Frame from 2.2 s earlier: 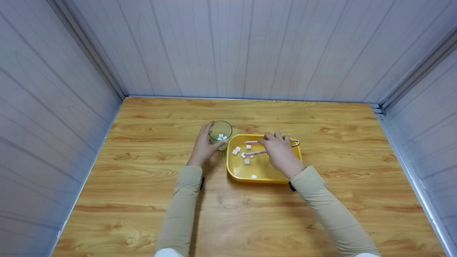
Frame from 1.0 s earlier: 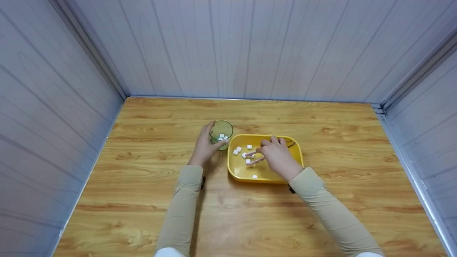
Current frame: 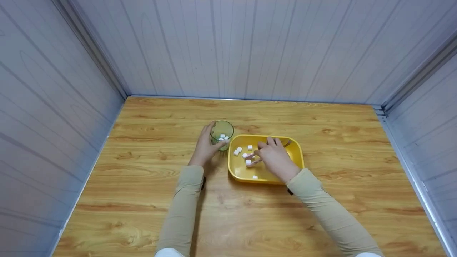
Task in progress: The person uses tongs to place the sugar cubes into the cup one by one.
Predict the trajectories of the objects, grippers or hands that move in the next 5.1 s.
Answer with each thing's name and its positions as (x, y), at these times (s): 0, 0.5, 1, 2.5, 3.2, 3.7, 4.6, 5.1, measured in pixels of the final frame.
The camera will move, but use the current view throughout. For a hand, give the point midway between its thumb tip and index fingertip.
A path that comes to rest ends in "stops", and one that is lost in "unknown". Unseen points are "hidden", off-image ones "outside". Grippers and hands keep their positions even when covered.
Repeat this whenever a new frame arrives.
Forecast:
pink-tipped metal tongs: (258, 160) (258, 160) (258, 160) (261, 159) (262, 159) (261, 160) (261, 155) (259, 149)
white sugar cube: (248, 162) (248, 162) (249, 163) (249, 163) (250, 163) (250, 163) (249, 157) (247, 152)

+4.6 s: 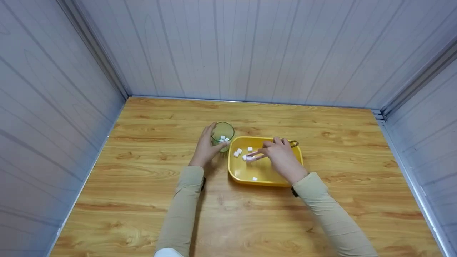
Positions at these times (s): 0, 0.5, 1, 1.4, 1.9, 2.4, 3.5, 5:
pink-tipped metal tongs: (261, 156) (260, 151) (258, 146) (254, 141) (250, 136) (246, 133) (240, 134) (247, 138)
white sugar cube: (249, 158) (247, 153) (244, 147) (240, 142) (236, 137) (231, 134) (226, 135) hidden
right hand: (263, 153) (259, 148) (258, 143) (254, 138) (249, 133) (243, 130) (238, 132) (246, 132)

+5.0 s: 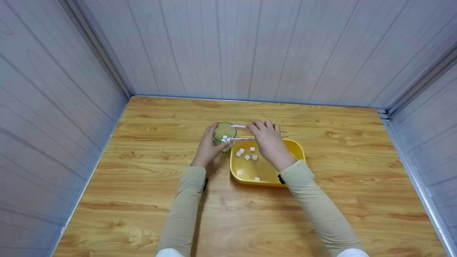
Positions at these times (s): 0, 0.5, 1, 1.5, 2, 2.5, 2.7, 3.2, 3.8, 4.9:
pink-tipped metal tongs: (248, 138) (255, 140) (261, 144) (263, 147) (266, 150) (266, 153) (267, 155) stops
right hand: (248, 132) (255, 134) (264, 137) (266, 138) (266, 144) (266, 146) (266, 148) (265, 151) stops

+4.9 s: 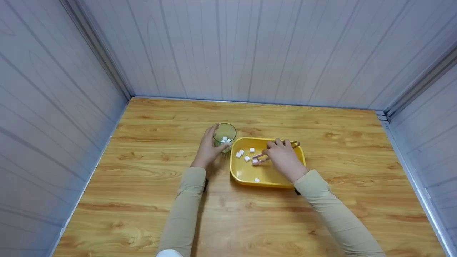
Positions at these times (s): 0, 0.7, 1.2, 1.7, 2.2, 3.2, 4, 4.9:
pink-tipped metal tongs: (265, 159) (265, 159) (265, 159) (267, 159) (268, 158) (264, 149) (258, 138) (251, 135)
white sugar cube: (255, 161) (255, 162) (256, 162) (257, 162) (256, 160) (252, 151) (244, 139) (237, 137)
right hand: (264, 155) (265, 155) (265, 155) (266, 155) (269, 155) (264, 146) (258, 135) (251, 133)

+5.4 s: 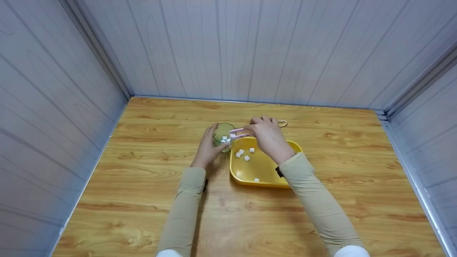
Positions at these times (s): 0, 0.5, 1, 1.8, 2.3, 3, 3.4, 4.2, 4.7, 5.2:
pink-tipped metal tongs: (247, 133) (244, 133) (244, 134) (243, 135) (245, 135) (246, 136) (249, 136) (260, 141) (263, 147) (264, 150)
right hand: (246, 131) (244, 130) (243, 131) (243, 131) (244, 131) (245, 130) (249, 129) (260, 133) (264, 138) (263, 142)

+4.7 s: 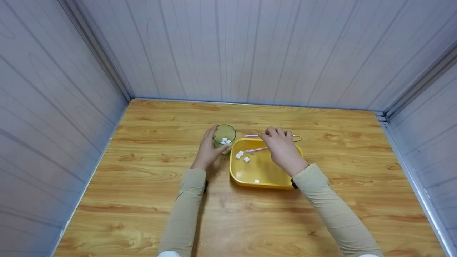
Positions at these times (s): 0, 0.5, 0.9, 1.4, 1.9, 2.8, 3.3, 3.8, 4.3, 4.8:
pink-tipped metal tongs: (262, 148) (263, 151) (262, 154) (260, 157) (259, 159) stops
right hand: (263, 140) (262, 144) (261, 146) (260, 150) (259, 151) stops

